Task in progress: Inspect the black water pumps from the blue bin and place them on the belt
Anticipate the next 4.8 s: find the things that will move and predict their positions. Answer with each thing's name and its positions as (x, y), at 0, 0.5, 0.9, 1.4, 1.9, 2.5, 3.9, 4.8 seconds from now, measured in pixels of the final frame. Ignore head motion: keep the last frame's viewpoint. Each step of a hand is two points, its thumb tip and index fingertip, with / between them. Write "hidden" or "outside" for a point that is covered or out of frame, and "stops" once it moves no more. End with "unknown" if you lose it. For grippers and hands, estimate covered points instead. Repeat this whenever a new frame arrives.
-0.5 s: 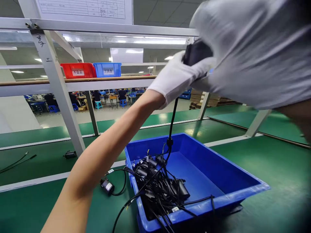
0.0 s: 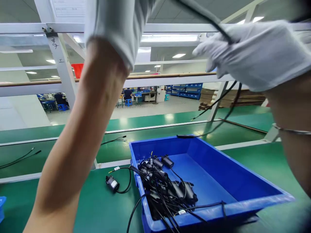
black water pump with cable: hidden (134, 142) (134, 149) (129, 148) (136, 151) (136, 151) (136, 150) (134, 147)
right hand: (208, 41)/(199, 57) (146, 146)/(152, 151) (146, 162)/(155, 167) (146, 152)/(148, 160) (150, 144)/(149, 159) (149, 144)/(151, 159) (150, 144)/(150, 158) (145, 152)/(143, 153)

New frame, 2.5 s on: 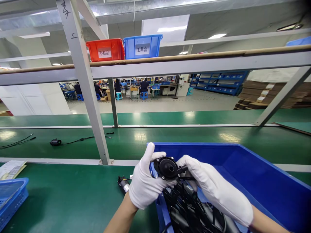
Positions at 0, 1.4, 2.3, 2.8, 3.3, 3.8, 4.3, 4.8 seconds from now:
black water pump with cable: (168, 168) (167, 167) (162, 160) (153, 133) (114, 95) (127, 110) (122, 140) (81, 140)
black water pump with cable: (196, 173) (196, 173) (196, 173) (196, 173) (196, 173) (196, 173) (194, 165) (216, 117)
left hand: (175, 181)/(150, 144) (177, 180)/(152, 143) (154, 164)/(143, 141) (168, 139)/(151, 118) (113, 88)/(112, 90) (118, 105)/(121, 106) (123, 134)/(120, 134) (186, 115)/(186, 115)
right hand: (187, 159)/(186, 178) (186, 157)/(182, 175) (176, 168)/(171, 165) (174, 151)/(173, 143) unknown

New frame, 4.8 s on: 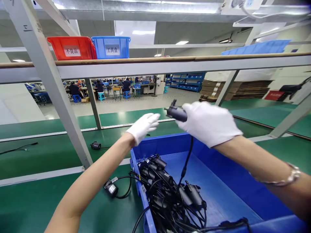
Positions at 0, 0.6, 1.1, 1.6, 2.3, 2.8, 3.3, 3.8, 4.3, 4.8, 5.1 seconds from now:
black water pump with cable: (177, 113) hidden (113, 111) (128, 156) (125, 162) (140, 164) stops
left hand: (156, 113)/(157, 113) (72, 6)/outside (107, 102)/(110, 100) (123, 147)/(128, 147) (121, 150)/(137, 144) (158, 172)/(130, 147) (159, 170)/(131, 146) (158, 170)/(131, 145) (159, 170)/(131, 145) stops
right hand: (179, 119)/(185, 115) (219, 28)/(199, 44) (168, 112)/(168, 113) (145, 171)/(148, 169) (148, 173)/(153, 181) (161, 156)/(158, 170) stops

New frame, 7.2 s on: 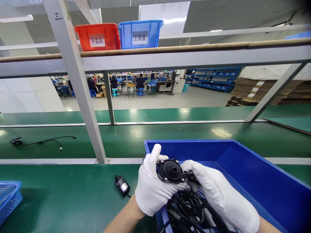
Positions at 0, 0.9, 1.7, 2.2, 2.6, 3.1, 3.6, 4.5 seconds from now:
black water pump with cable: (171, 171) (124, 115) (145, 111) (83, 132) (50, 144) stops
black water pump with cable: hidden (220, 214) (220, 214) (220, 214) (237, 178) (293, 61) (163, 130) (162, 163)
left hand: (184, 184)/(157, 145) (142, 109)/(138, 110) (121, 107)/(122, 111) unknown
right hand: (188, 166)/(186, 182) (182, 153)/(185, 156) (199, 102)/(199, 105) (197, 172)/(205, 169) unknown

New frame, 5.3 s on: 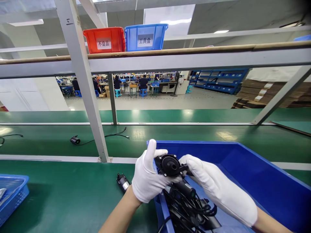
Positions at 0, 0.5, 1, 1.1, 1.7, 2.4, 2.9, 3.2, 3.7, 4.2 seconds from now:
black water pump with cable: (170, 166) (171, 166) (170, 166) (170, 166) (170, 166) (170, 166) (171, 166) (169, 162) (167, 150) (106, 101)
left hand: (178, 177)/(152, 139) (180, 178)/(153, 140) (181, 179)/(153, 140) (181, 179)/(153, 140) (180, 178)/(155, 140) (184, 182)/(154, 140) (184, 181)/(156, 141) (156, 159)/(145, 137) (181, 160)/(159, 129) (99, 90)/(100, 92)
right hand: (186, 160)/(186, 176) (186, 160)/(186, 176) (188, 159)/(185, 176) (188, 158)/(185, 175) (187, 158)/(185, 174) (188, 158)/(185, 174) (186, 159)/(186, 176) (182, 175)/(174, 170) (175, 151)/(175, 157) (196, 124)/(203, 137)

